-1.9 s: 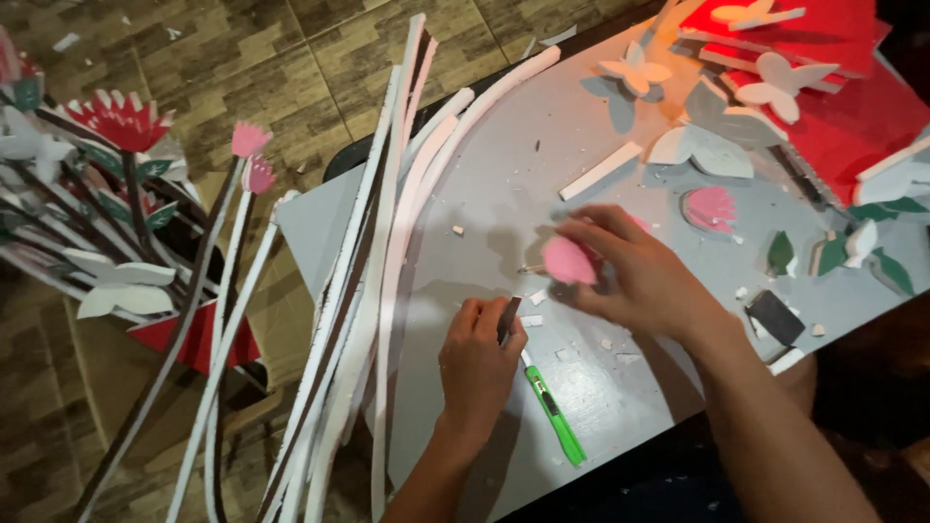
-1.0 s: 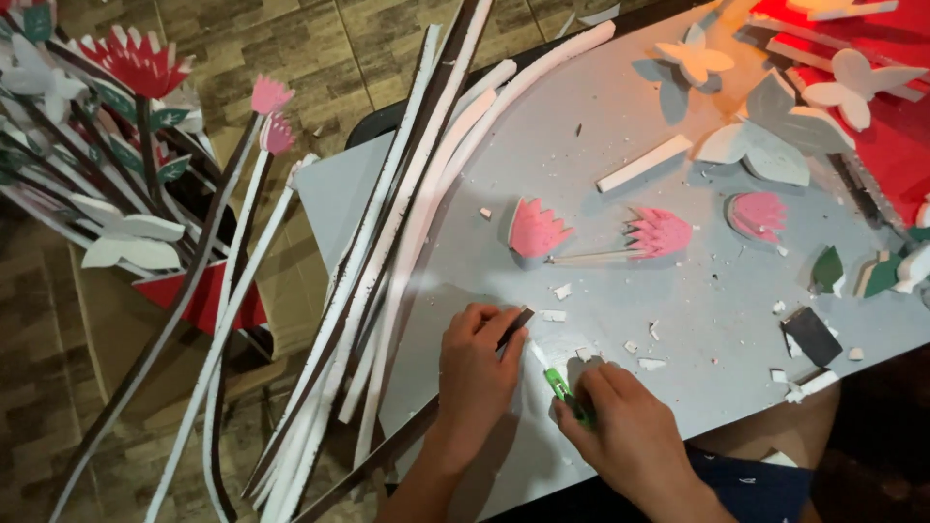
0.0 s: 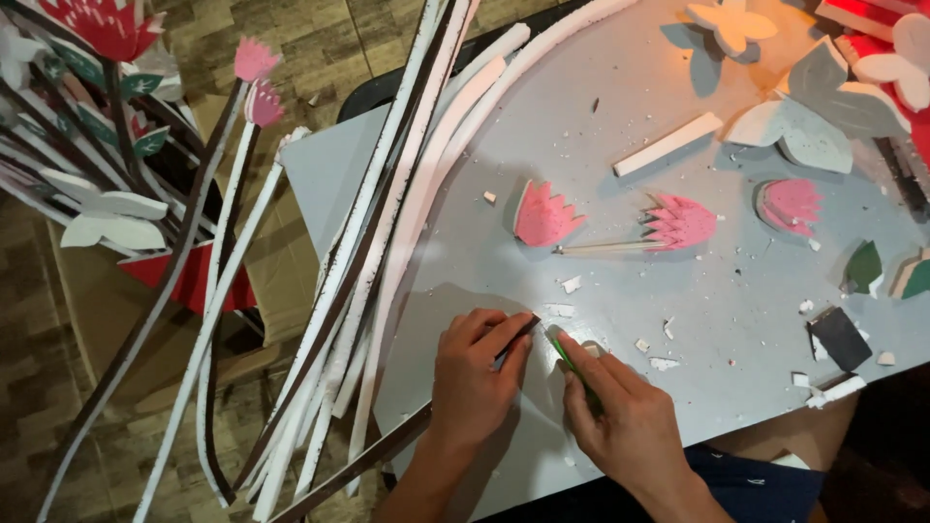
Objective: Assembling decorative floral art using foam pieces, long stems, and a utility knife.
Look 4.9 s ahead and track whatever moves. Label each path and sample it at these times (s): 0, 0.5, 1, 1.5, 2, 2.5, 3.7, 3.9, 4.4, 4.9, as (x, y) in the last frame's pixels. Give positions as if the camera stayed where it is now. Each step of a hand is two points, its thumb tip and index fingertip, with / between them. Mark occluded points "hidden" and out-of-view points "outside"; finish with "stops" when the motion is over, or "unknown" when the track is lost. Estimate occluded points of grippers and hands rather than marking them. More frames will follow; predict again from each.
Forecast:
pink layered spiky foam flower: (679, 222) (679, 222) (679, 222) (679, 222) (679, 222) (679, 222) (679, 223) (702, 192) (724, 176) (724, 176)
green utility knife: (574, 369) (564, 355) (560, 348) (559, 345) (621, 383) hidden (763, 422) stops
long brown and white foam stem: (408, 429) (409, 426) (410, 425) (412, 425) (411, 430) (421, 444) (496, 366) (493, 355) (495, 359) (499, 352)
thin translucent glue stick: (602, 248) (602, 248) (602, 248) (602, 248) (602, 248) (602, 248) (602, 248) (602, 248) (621, 257) outside
left hand: (528, 345)/(532, 318) (527, 344)/(531, 318) (529, 344)/(533, 318) (528, 343)/(532, 317) (529, 343)/(524, 313) (526, 323)/(520, 302) (564, 258)/(542, 242) (556, 256)/(536, 239) (552, 247)/(535, 232) (553, 260)/(543, 241)
right hand: (574, 387)/(561, 338) (572, 383)/(562, 335) (570, 376)/(558, 329) (569, 376)/(560, 330) (639, 427)/(628, 370) (602, 367)/(587, 336) (650, 262)/(647, 235) (658, 256)/(659, 254) (632, 276)/(634, 271) outside

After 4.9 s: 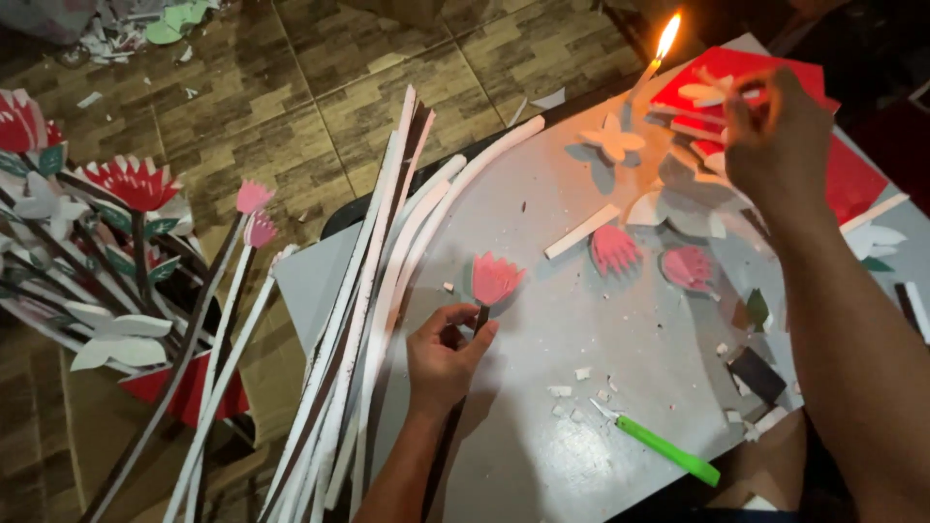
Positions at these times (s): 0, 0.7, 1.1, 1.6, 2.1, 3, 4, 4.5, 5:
long brown and white foam stem: (452, 418) (455, 418) (454, 420) (457, 420) (458, 417) (444, 429) (443, 429) (448, 425) (443, 453)
thin translucent glue stick: (716, 84) (689, 52) (690, 51) (689, 45) (684, 58) (519, 313) (515, 311) (511, 309) (539, 279)
left hand: (491, 331)/(482, 316) (493, 333)/(484, 317) (492, 334)/(485, 318) (493, 335)/(486, 319) (491, 340)/(485, 319) (495, 350)/(480, 326) (493, 352)/(483, 329) (490, 340)/(480, 322) (490, 354)/(490, 345)
right hand: (734, 101)/(741, 94) (717, 66)/(707, 63) (710, 64)/(713, 61) (718, 56)/(714, 49) (705, 70)/(704, 59) (538, 315)/(520, 312) (520, 317)/(505, 313) (508, 324)/(501, 312) (555, 283)/(540, 282)

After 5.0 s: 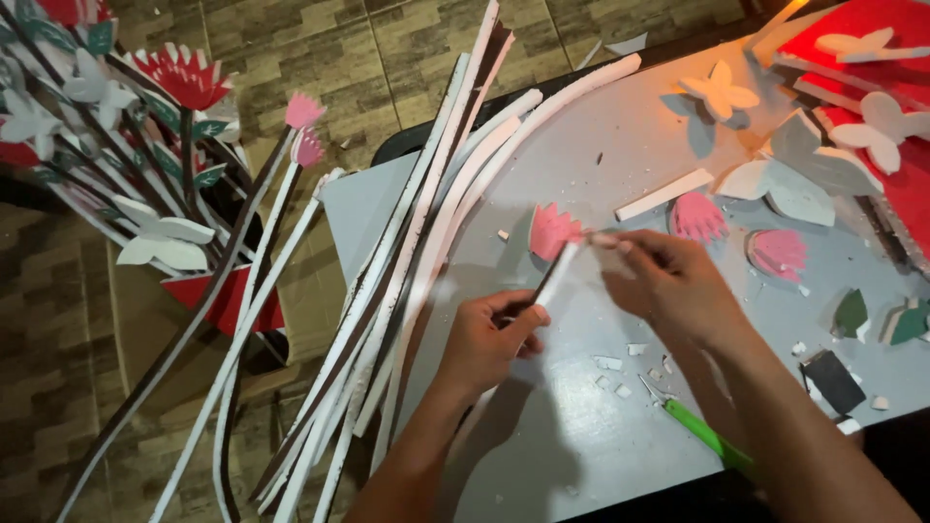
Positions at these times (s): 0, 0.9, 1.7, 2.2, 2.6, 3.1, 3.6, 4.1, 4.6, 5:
green utility knife: (703, 431) (703, 431) (703, 431) (657, 393) (605, 361) (604, 355) (579, 354) (577, 354) stops
long brown and white foam stem: (484, 402) (538, 289) (523, 328) (408, 462) stops
thin translucent glue stick: (607, 241) hidden hidden (681, 368) (632, 354) (620, 362) (601, 397) (592, 397) (584, 404) (585, 406)
left hand: (544, 312)/(542, 304) (525, 313)/(540, 283) (524, 343)/(526, 317) (527, 352)/(525, 316) (532, 345)/(529, 321) (530, 349)/(534, 319) stops
right hand: (624, 247)/(606, 245) (656, 255)/(650, 257) (688, 381)/(739, 389) (670, 425)/(691, 407) (604, 380)/(616, 367) (606, 374)/(630, 361) (582, 381)/(599, 386) (584, 389)/(591, 393) stops

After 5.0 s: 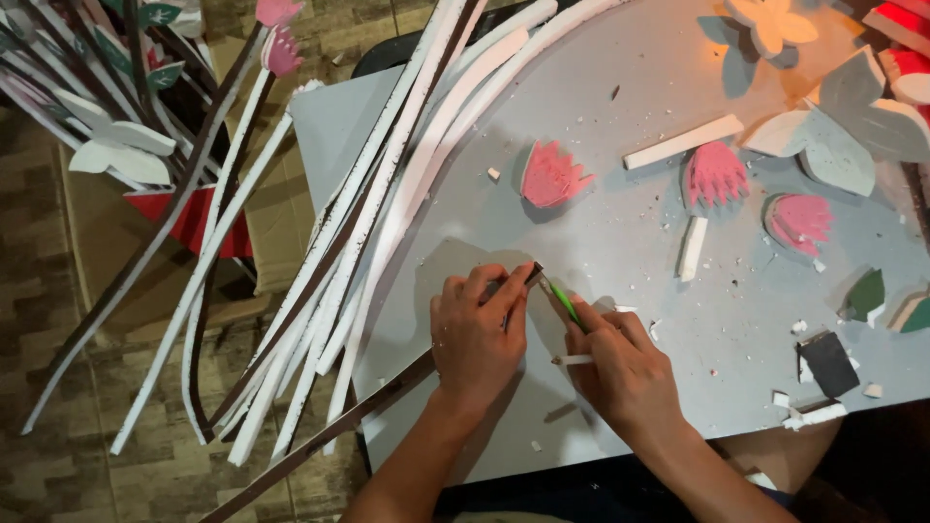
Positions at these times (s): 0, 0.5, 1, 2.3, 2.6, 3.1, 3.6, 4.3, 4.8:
pink foam tulip head: (554, 176) (554, 176) (554, 176) (554, 176) (554, 176) (558, 170) (601, 171) (571, 213) (571, 215)
green utility knife: (567, 305) (557, 294) (653, 351) hidden (708, 355) stops
long brown and white foam stem: (382, 395) (384, 395) (394, 391) (546, 323) (462, 396) (477, 360) (475, 329) (476, 353) (473, 357)
thin translucent glue stick: (575, 359) (557, 342) (683, 368) (650, 238) (677, 264) hidden hidden (593, 222) (589, 229)
left hand: (521, 296)/(529, 266) (521, 294)/(529, 263) (527, 298)/(526, 270) (553, 346)/(556, 313) (529, 280)/(524, 248) (542, 251)/(536, 233) (561, 210)/(537, 180) (563, 268)/(541, 253) (553, 265)/(537, 249)
right hand: (576, 338)/(584, 346) (570, 326)/(569, 306) (664, 376)/(691, 374) (593, 293)/(636, 290) (646, 303)/(663, 307) (567, 197)/(572, 185) (604, 203)/(607, 163) (586, 236)/(594, 225) (582, 236)/(596, 230)

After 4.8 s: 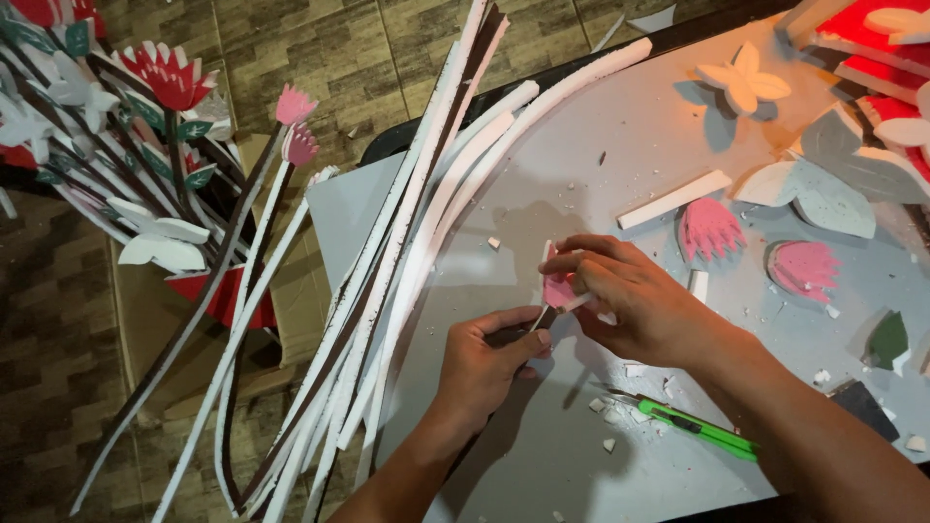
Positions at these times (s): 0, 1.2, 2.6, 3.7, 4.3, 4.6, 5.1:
pink foam tulip head: (559, 288) (588, 274) (588, 274) (588, 274) (588, 274) (588, 274) (580, 284)
long brown and white foam stem: (480, 429) (504, 389) (497, 407) (491, 417) stops
thin translucent glue stick: (578, 301) outside (652, 246) (580, 330) (586, 316) (650, 240) (589, 254)
left hand: (550, 334)/(536, 316) (535, 343)/(542, 320) (537, 349)/(545, 323) (532, 365)/(544, 339) stops
right hand: (574, 306)/(583, 302) outside (696, 267)/(667, 256) (597, 341)/(583, 333) (604, 346)/(591, 316) (650, 276)/(654, 259) (580, 309)/(603, 271)

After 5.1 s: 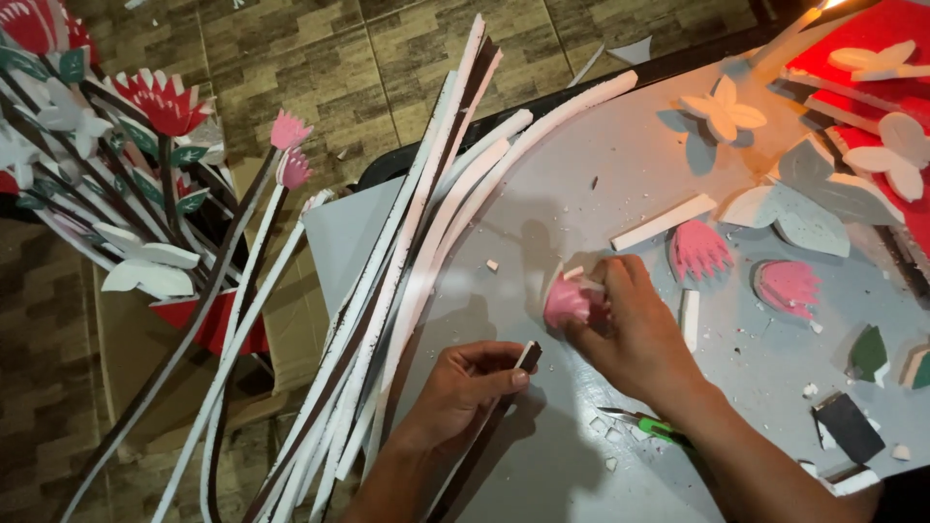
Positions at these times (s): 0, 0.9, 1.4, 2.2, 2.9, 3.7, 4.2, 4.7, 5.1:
pink foam tulip head: (567, 301) (556, 314) (559, 316) (560, 317) (558, 319) (555, 317) (556, 318) (555, 312) (545, 286)
thin translucent glue stick: (574, 272) (622, 257) (619, 259) (617, 261) (620, 258) (621, 254) (621, 255) (641, 236) hidden
left hand: (520, 383)/(526, 352) (522, 386)/(531, 360) (525, 387)/(534, 363) (525, 388)/(532, 363) (527, 387)/(534, 365) (528, 383)/(537, 362) (528, 384)/(537, 360) (524, 374)/(533, 355) (516, 349)/(528, 330)
right hand: (567, 326)/(588, 288) (572, 325)/(607, 302) (572, 326)/(604, 308) (572, 329)/(591, 307) (575, 333)/(608, 307) (576, 330)/(615, 301) (575, 330)/(617, 303) (599, 300)/(634, 287) (662, 303)/(666, 295)

